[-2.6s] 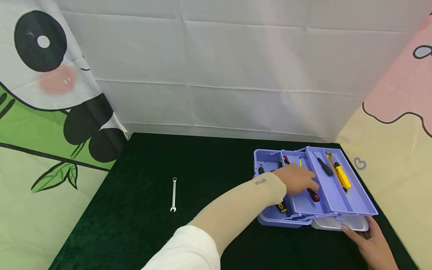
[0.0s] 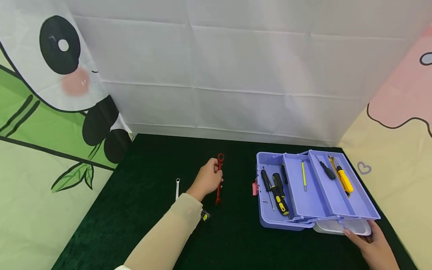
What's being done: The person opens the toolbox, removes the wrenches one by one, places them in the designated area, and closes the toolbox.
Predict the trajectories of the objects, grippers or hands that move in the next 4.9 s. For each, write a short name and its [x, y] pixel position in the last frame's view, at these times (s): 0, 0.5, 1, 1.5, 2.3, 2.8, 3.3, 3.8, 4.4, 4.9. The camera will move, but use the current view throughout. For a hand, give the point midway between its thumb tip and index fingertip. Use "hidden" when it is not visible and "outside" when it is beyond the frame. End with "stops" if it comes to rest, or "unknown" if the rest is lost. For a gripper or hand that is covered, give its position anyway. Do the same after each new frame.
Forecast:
red wrench: [219, 180] [208, 188] [206, 196] [206, 196] [206, 193] stops
left hand: [216, 167] [203, 176] [199, 181] [198, 181] [211, 164] [238, 158] [274, 159] [314, 162] [338, 182] [341, 192]

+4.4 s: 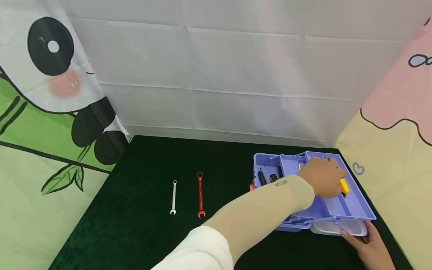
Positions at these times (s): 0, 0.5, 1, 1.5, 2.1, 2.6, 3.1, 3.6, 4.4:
yellow wrench: [336, 174] [336, 174] [336, 174] [328, 162] [330, 163] [341, 180] [348, 183] [349, 184] hidden
left hand: [335, 182] [338, 193] [339, 196] [338, 194] [340, 195] [344, 199] [350, 201] [350, 203] unknown

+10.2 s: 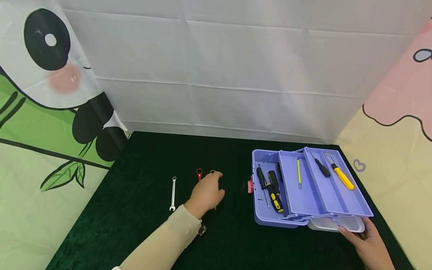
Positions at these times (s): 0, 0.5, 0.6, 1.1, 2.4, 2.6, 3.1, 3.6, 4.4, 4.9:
purple toolbox with white lid: [309, 188] [309, 188] [309, 188] [309, 188] [309, 188] [308, 187] [310, 186] [309, 185] [300, 183] [290, 183]
left hand: [218, 183] [235, 195] [238, 198] [248, 199] [255, 205] stops
right hand: [337, 214] [337, 213] [337, 214] [337, 214] [338, 215] [340, 212] [345, 207] [344, 205] [315, 198] [292, 201]

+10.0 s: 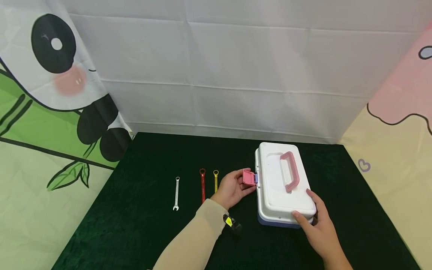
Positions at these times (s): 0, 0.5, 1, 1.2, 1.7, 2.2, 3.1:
left hand: [239, 169] [247, 169] [252, 169] [251, 171] [251, 173] [251, 175] unknown

